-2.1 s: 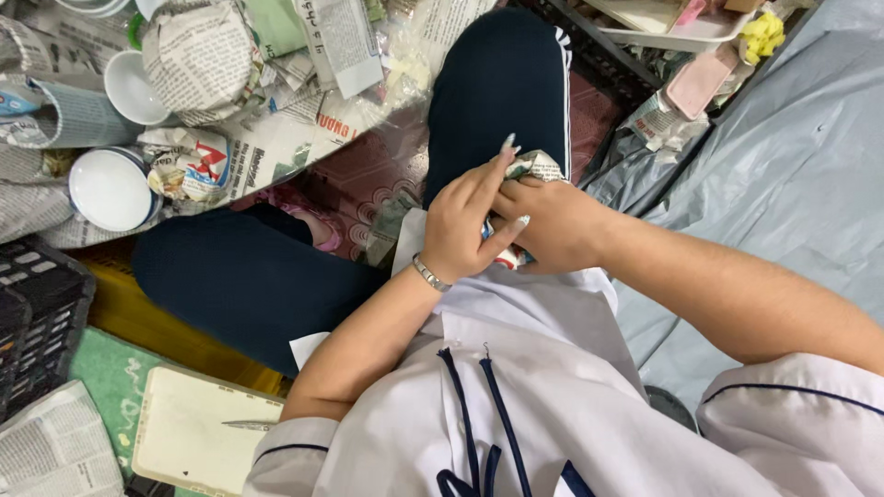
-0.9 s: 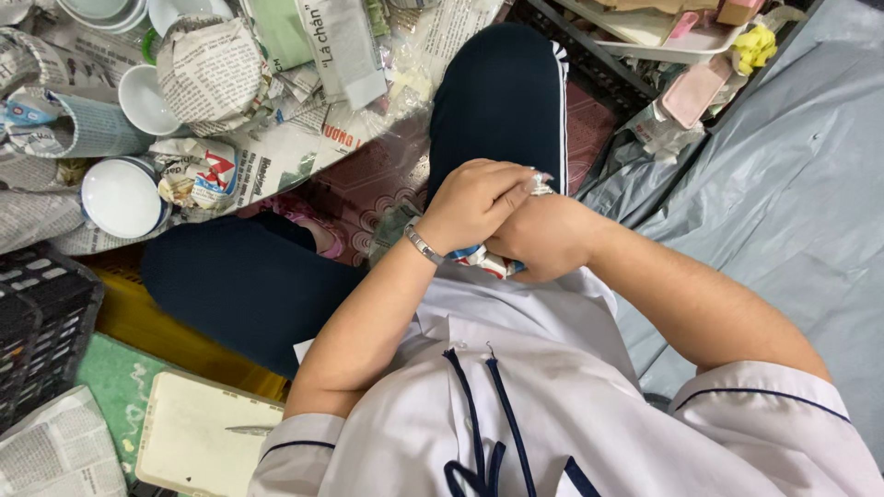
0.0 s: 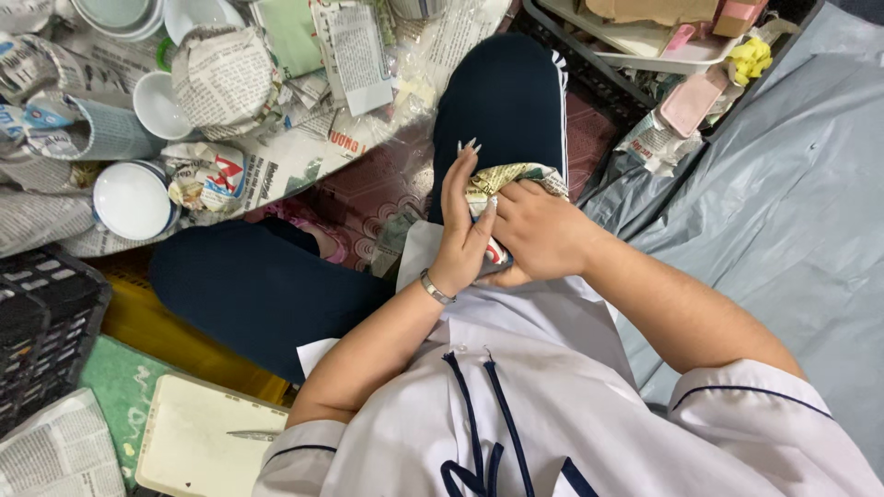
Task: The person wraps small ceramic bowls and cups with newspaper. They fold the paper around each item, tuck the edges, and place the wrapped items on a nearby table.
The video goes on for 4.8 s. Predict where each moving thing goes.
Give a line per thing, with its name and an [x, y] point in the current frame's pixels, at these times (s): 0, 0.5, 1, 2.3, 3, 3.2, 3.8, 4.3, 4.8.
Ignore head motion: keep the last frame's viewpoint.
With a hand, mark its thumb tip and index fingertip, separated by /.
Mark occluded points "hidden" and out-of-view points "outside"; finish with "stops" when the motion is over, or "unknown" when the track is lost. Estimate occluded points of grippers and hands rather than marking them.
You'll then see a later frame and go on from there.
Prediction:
newspaper-wrapped bowl: [508, 210] [516, 213] [515, 215] [517, 210] [513, 207] [512, 209] [514, 186] [493, 162] [474, 242]
left hand: [490, 203]/[472, 159] [476, 206]/[475, 170] [493, 210]/[485, 163] [547, 263]/[535, 228] [532, 256]/[530, 216] [526, 258]/[527, 220] [518, 244]/[508, 212] [459, 152]/[470, 147] [438, 185]/[452, 203]
right hand: [485, 282]/[501, 223] [501, 293]/[508, 244] [541, 198]/[528, 154] [535, 190]/[524, 156] [533, 188]/[521, 161] [533, 187]/[520, 161] [567, 213]/[550, 167] [527, 120]/[517, 138] [509, 258]/[478, 226]

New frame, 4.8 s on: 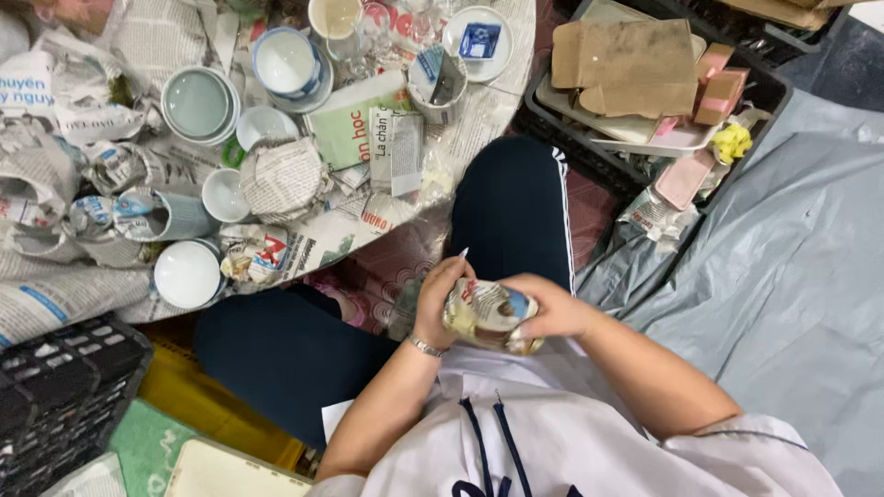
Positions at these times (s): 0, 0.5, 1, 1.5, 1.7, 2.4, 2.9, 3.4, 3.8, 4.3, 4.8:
newspaper-wrapped bowl: [489, 315] [483, 395] [478, 411] [472, 430] [470, 424] [483, 407] [477, 408] [474, 390] [450, 348] [391, 271] [375, 213]
left hand: [457, 264]/[469, 280] [463, 336]/[497, 320] [474, 369]/[512, 333] [461, 381]/[511, 365] [444, 378]/[492, 346] [437, 408]/[465, 354] [438, 388]/[456, 357] [441, 381]/[447, 355] [377, 368]/[387, 305] [310, 268]/[341, 229] [269, 238]/[314, 191]
right hand: [521, 331]/[492, 300] [526, 408]/[471, 398] [528, 431]/[475, 423] [527, 443]/[475, 440] [519, 432]/[468, 430] [507, 401]/[461, 390] [485, 365]/[473, 358] [480, 335]/[472, 359] [477, 289]/[476, 305] [431, 220]/[410, 216] [403, 141]/[389, 141]

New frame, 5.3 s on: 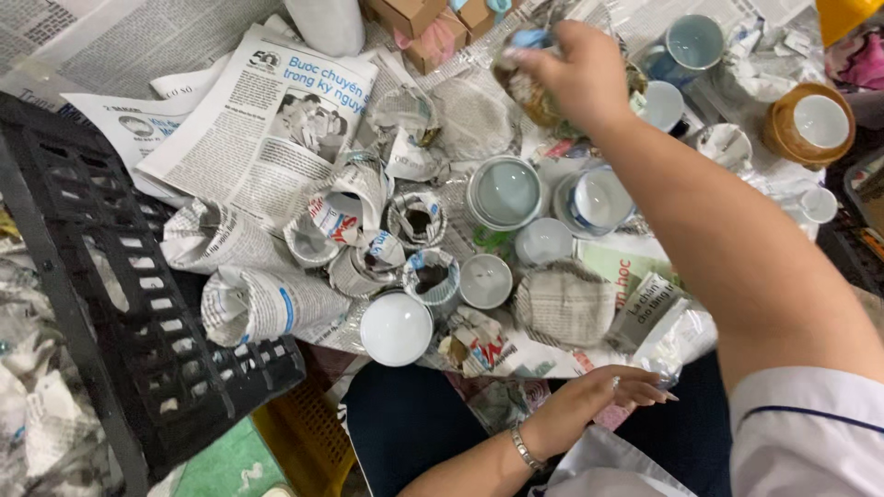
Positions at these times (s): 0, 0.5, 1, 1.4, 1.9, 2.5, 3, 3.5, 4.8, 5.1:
newspaper-wrapped bowl: [539, 76] [482, 65] [486, 114] stops
folded newspaper strip with green print: [660, 320] [660, 320] [660, 320] [660, 320] [642, 337] [703, 431] [632, 383] [599, 395] [753, 324] [789, 311]
left hand: [609, 377]/[652, 375] [624, 380]/[653, 375] [565, 372]/[642, 381] [449, 382]/[475, 337] [629, 415]/[628, 405] [688, 450]/[661, 392] [606, 403]/[593, 406] [550, 393]/[550, 392] [607, 396]/[603, 375] [669, 462]/[662, 413]
right hand: [520, 54]/[550, 58] [467, 121]/[477, 95] [542, 121]/[537, 73] [684, 310]/[691, 242] [658, 364]/[650, 298] [733, 398]/[726, 381] [721, 405]/[721, 367] [728, 489]/[683, 403] outside/[862, 305] outside

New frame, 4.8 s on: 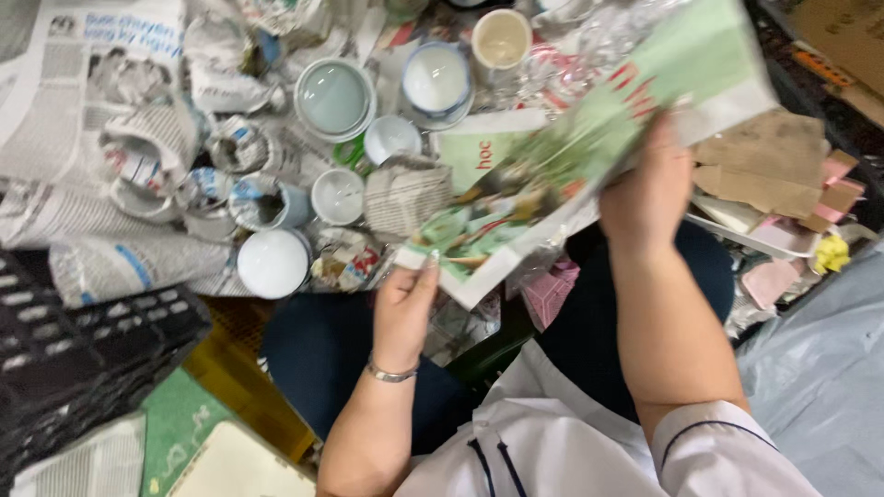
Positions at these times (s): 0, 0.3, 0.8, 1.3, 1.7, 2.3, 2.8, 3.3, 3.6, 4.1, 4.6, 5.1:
folded newspaper strip with green print: [580, 159] [615, 139] [510, 279] [539, 330] [540, 337] [469, 251] [411, 268] [411, 230] [455, 258] [521, 253] [574, 209] [600, 278]
small clear glass vase: [539, 80] [539, 80] [539, 80] [539, 80] [539, 80] [539, 80] [523, 94] [528, 88] [551, 98] [600, 216] [664, 307] [648, 324]
left hand: [438, 264]/[440, 247] [481, 306]/[483, 265] [508, 297]/[507, 291] [495, 305]/[513, 286] [495, 305]/[509, 287] [425, 271]/[435, 253] [425, 260]/[444, 258] [435, 258]/[442, 275] [439, 269]/[444, 260] [494, 236]/[503, 224] [546, 222]/[549, 222] [562, 257]/[559, 257]
right hand: [663, 126]/[647, 101] [696, 77]/[674, 80] [528, 219]/[518, 207] [494, 422]/[471, 411] [492, 446]/[464, 433] [527, 134]/[528, 104] [491, 119]/[501, 97] [501, 118]/[501, 111] [540, 134]/[540, 126] [618, 249]/[627, 253] [710, 345]/[714, 339] [697, 347]/[700, 343]

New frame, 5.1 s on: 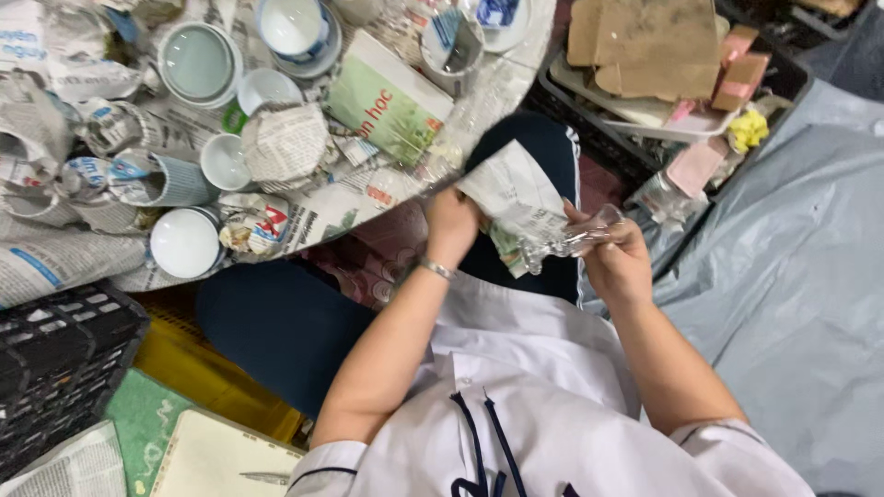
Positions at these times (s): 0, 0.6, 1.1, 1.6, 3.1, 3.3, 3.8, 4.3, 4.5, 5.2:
folded newspaper strip with green print: [517, 204] [534, 194] [518, 191] [517, 194] [541, 260] [556, 256] [553, 273] [555, 270] [554, 272] [560, 265]
small clear glass vase: [570, 240] [547, 236] [552, 227] [558, 223] hidden hidden hidden hidden hidden hidden
left hand: [477, 192]/[477, 193] [484, 190]/[483, 219] [526, 271]/[529, 222] [521, 274]/[527, 228] [516, 301]/[517, 285] [513, 288]/[518, 284] [519, 295]/[517, 285] [524, 309]/[524, 263] [518, 302]/[518, 272] [527, 291]/[534, 282]
right hand: [604, 248]/[606, 244] [574, 235]/[573, 230] [568, 243]/[569, 234] [563, 248]/[563, 233] [564, 292]/[564, 283] [565, 290]/[564, 280] [570, 284]/[565, 276] [571, 291]/[567, 279] [570, 292]/[566, 279] [567, 252]/[561, 259]

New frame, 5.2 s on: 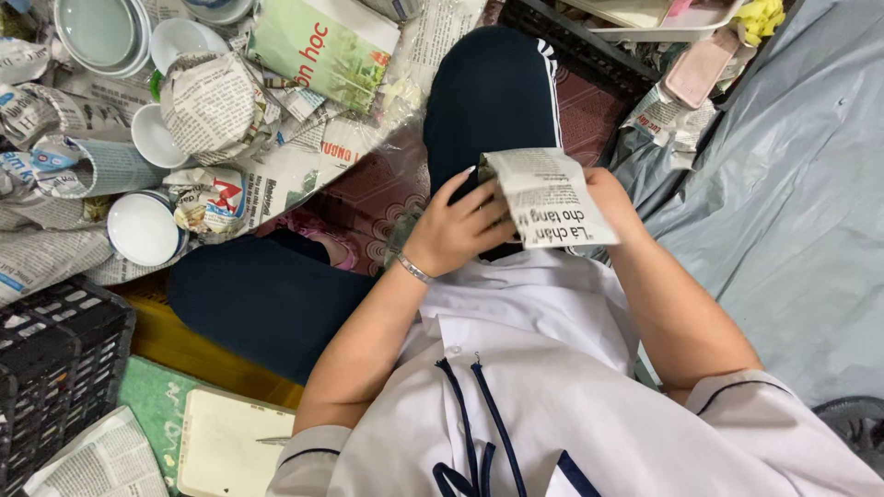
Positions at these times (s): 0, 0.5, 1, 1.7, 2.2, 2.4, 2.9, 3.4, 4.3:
folded newspaper strip with green print: [548, 197] [552, 202] [555, 196] [541, 189] [544, 217] [553, 211] [541, 185] [528, 153] [533, 187]
left hand: [510, 232]/[515, 221] [508, 226]/[499, 205] [509, 220]/[508, 188] [517, 249]/[514, 187] [504, 249]/[504, 224] [516, 255]/[513, 230] [520, 226]/[517, 197] [516, 223]/[517, 183] [525, 259]/[517, 221]
right hand: [558, 182]/[553, 191] [566, 186]/[583, 163] [554, 204]/[559, 177] [560, 222]/[550, 192] [566, 223]/[557, 188] [564, 223]/[559, 190] [548, 221]/[557, 191] [546, 185]/[538, 160] [554, 225]/[541, 196]

